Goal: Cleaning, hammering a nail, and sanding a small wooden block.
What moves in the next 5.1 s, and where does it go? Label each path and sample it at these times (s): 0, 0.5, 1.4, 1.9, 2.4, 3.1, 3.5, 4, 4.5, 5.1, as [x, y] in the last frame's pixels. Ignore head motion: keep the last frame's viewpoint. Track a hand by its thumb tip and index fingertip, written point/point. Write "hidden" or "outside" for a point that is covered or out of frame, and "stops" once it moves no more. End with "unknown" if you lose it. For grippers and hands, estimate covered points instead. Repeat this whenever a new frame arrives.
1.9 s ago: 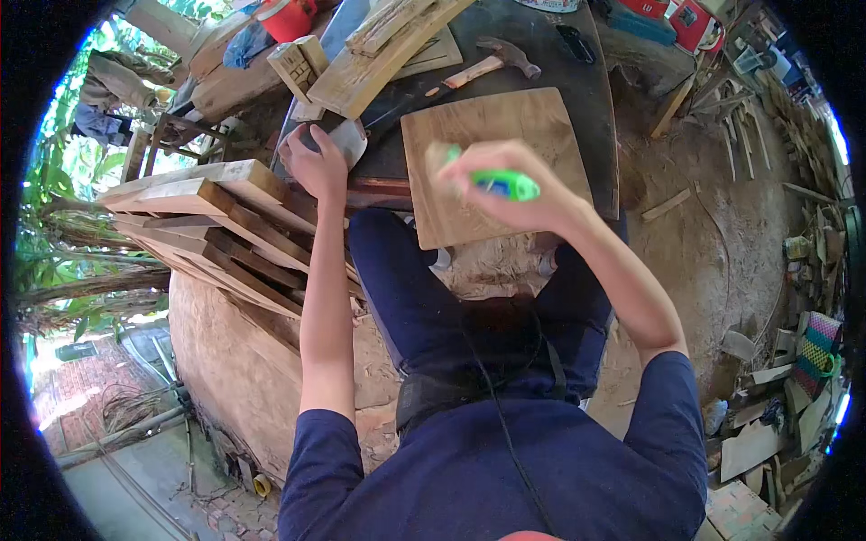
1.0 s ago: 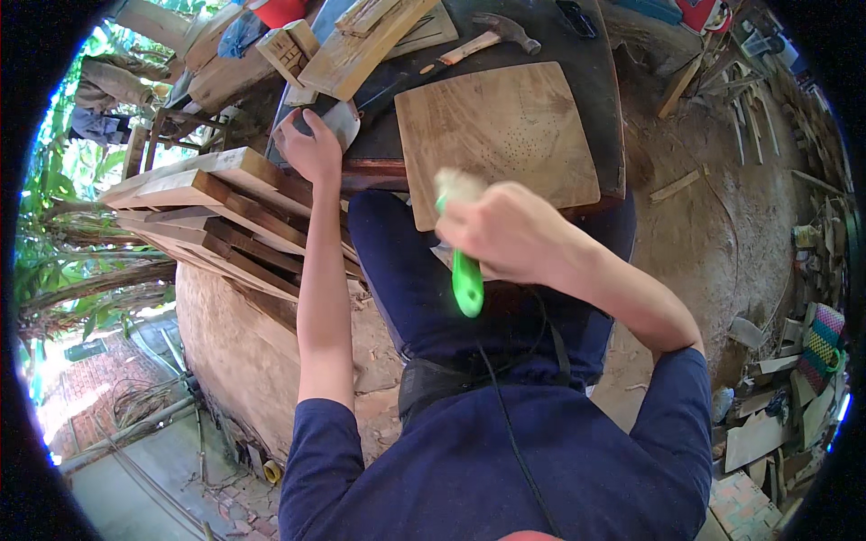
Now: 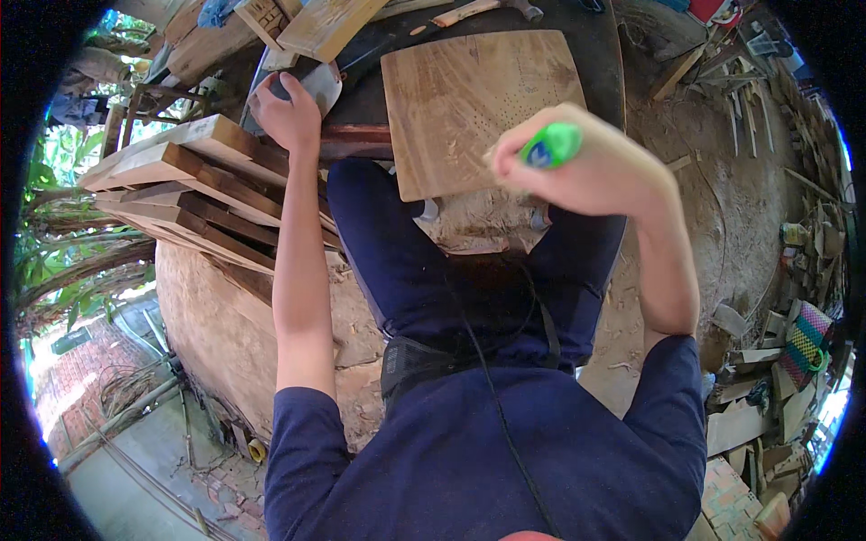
green-handled paintbrush: [539, 151] [546, 93] [514, 35] [447, 46] [400, 131] [497, 182] [604, 130] [557, 99] [519, 18] [438, 86]
right hand: [510, 170]/[531, 177] [525, 103]/[529, 116] [503, 31]/[496, 35] [434, 54]/[419, 44] [404, 135]/[396, 126] [485, 195]/[463, 184] [573, 146]/[562, 128] [525, 122]/[507, 113] [508, 39]/[497, 30] [432, 95]/[410, 93]

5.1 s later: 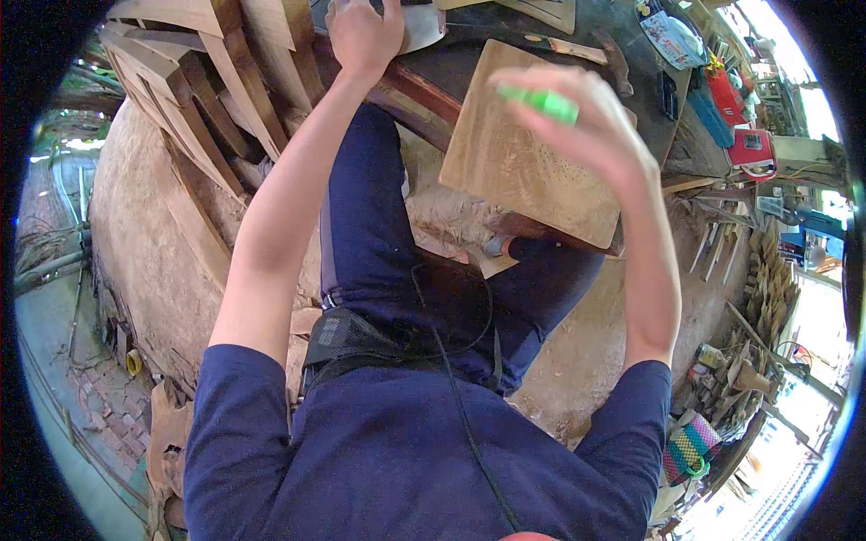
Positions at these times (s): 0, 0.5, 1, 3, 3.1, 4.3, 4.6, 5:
green-handled paintbrush: [532, 99] [616, 232] [635, 230] [634, 176] [633, 173] [532, 48] [600, 59] [595, 52]
claw hammer: [555, 45] [555, 45] [555, 45] [597, 17] [590, 12] [333, 64] [385, 80] [546, 124]
left hand: outside outside [376, 1]/outside outside/[465, 8] outside/[455, 16] [237, 200]/[283, 199] [284, 195]/[327, 204] [378, 191]/[419, 216]
right hand: [522, 103]/[500, 87] [594, 221]/[581, 196] [609, 226]/[606, 203] [622, 152]/[640, 142] [621, 152]/[637, 141] [519, 67]/[537, 76] [613, 43]/[614, 63] [534, 171]/[507, 88]

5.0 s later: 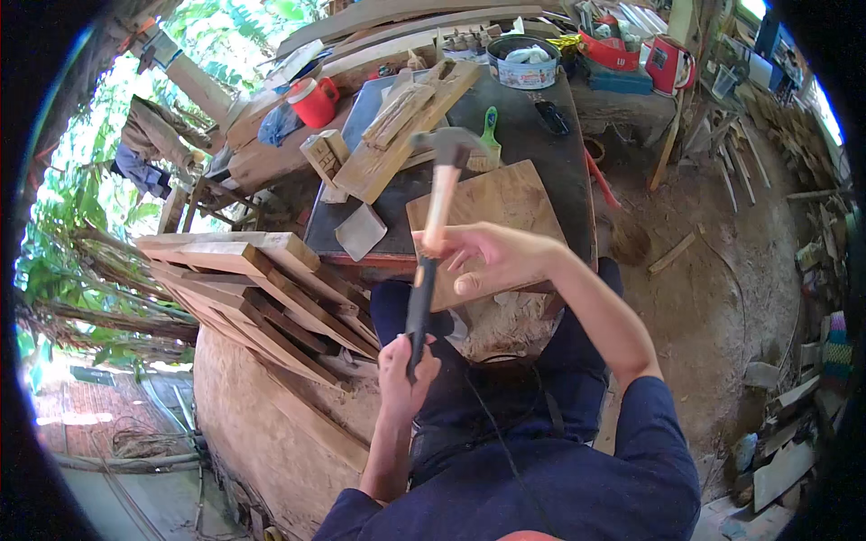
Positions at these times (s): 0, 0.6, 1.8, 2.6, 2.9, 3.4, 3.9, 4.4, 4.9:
claw hammer: [430, 248] [551, 217] [538, 217] [538, 225] [539, 224] [535, 223] [566, 251] [551, 270] [556, 267]
small metal nail: hidden hidden hidden [471, 192] [488, 204] [493, 204] [496, 204] [491, 205] [495, 212]
left hand: [393, 335]/[428, 338] [486, 297]/[495, 291] [444, 160]/[441, 164] [471, 200]/[475, 194] [490, 213]/[488, 205] [495, 213]/[490, 206] [498, 212]/[494, 207] stops
right hand: [453, 274]/[418, 236] [535, 206]/[530, 203] [542, 202]/[523, 209] [535, 198]/[520, 193] [534, 199]/[519, 196] [533, 199]/[513, 189] [557, 238]/[541, 211] [541, 261]/[532, 237] [549, 260]/[540, 227]

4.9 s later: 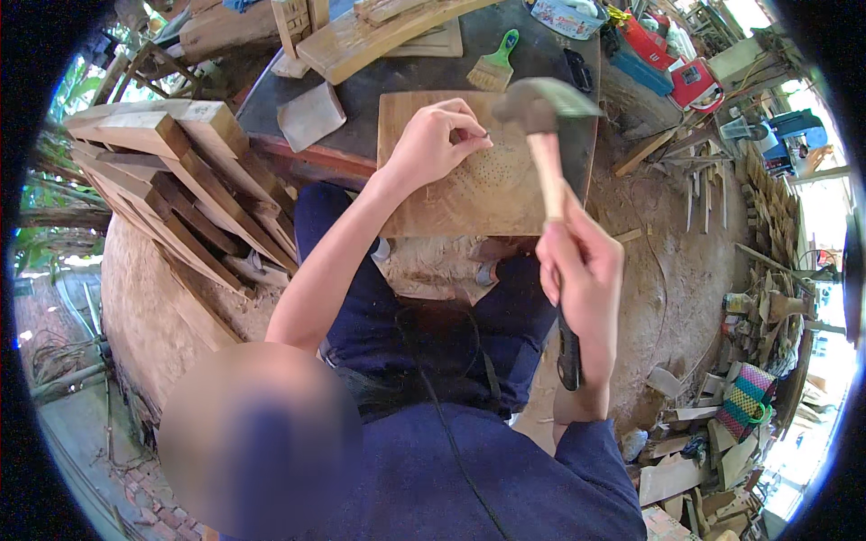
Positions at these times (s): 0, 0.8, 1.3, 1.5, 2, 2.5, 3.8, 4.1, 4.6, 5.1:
claw hammer: [556, 230] [578, 243] [549, 231] [572, 237] [550, 193] [539, 167] [552, 227] [561, 226] [562, 229] [568, 234]
right hand: [557, 221]/[553, 178] [564, 236]/[566, 186] [542, 223]/[541, 184] [555, 229]/[557, 181] [545, 175]/[530, 158] [536, 141]/[524, 131] [557, 210]/[535, 187] [559, 216]/[540, 188] stops

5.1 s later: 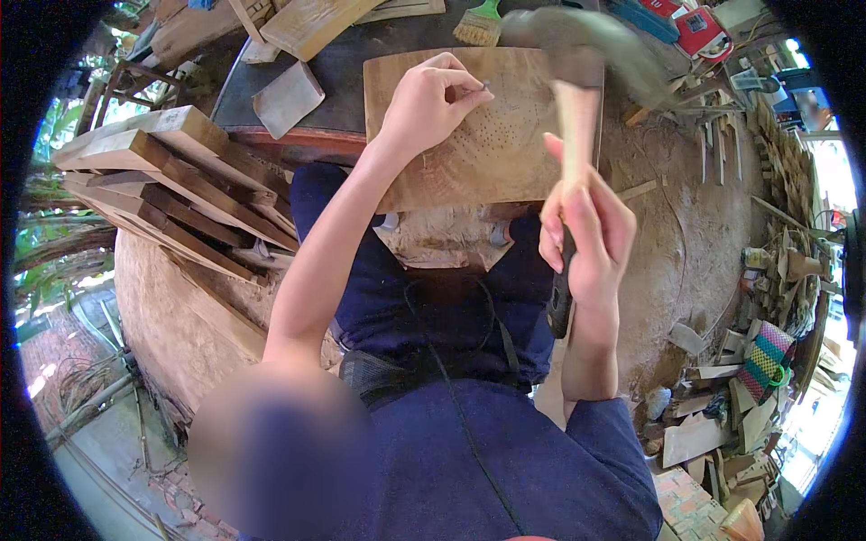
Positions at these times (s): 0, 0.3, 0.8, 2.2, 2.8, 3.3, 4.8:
claw hammer: [574, 196] [564, 213] [551, 190] [556, 191] [555, 192] [559, 185] [567, 195]
left hand: [486, 99]/[476, 89] [480, 103]/[476, 93] [485, 105]/[481, 93] [486, 100]/[476, 86] [490, 104]/[483, 87] [459, 88]/[454, 87] [437, 81]/[457, 56]
right hand: [567, 180]/[541, 144] [565, 200]/[539, 161] [558, 171]/[535, 140] [554, 173]/[536, 141] [556, 175]/[534, 140] [560, 165]/[538, 136] [553, 177]/[536, 135]

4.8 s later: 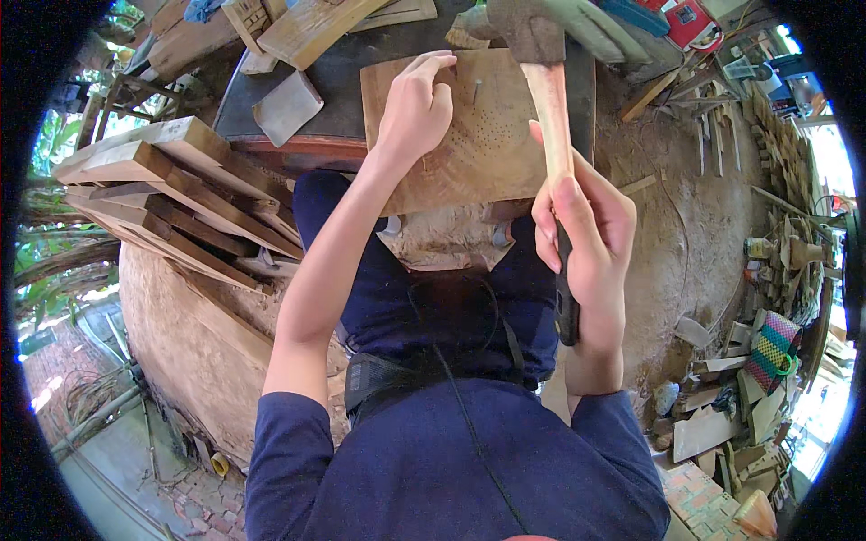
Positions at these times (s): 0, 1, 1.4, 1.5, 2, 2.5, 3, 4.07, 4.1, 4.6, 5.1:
claw hammer: [562, 187] [519, 133] [504, 125] [507, 126] [495, 118] [490, 128] [482, 119] [496, 112] [495, 113] [514, 127] [525, 159]
small metal nail: [476, 92] [474, 92] [467, 90] [466, 89] [461, 92] hidden hidden [450, 64] [451, 65] [473, 72] [481, 76]
black mobile phone: [570, 21] [570, 21] [570, 21] [570, 21] [570, 21] [566, 35] hidden outside stops
left hand: [432, 84]/[450, 58] [473, 99]/[468, 88] [466, 98]/[464, 89] [464, 96]/[460, 88] [458, 85]/[450, 80] [559, 51]/[555, 44] outside [451, 66]/[448, 60] [451, 65]/[448, 59] [471, 72]/[466, 66] [476, 78]/[471, 72]
right hand: [547, 169]/[529, 130] [515, 102]/[500, 89] [499, 103]/[489, 93] [499, 103]/[489, 93] [490, 98]/[481, 94] [480, 100]/[476, 96] [472, 102]/[470, 97] [493, 94]/[481, 77] [492, 95]/[480, 80] [511, 99]/[498, 84] [528, 131]/[505, 108]

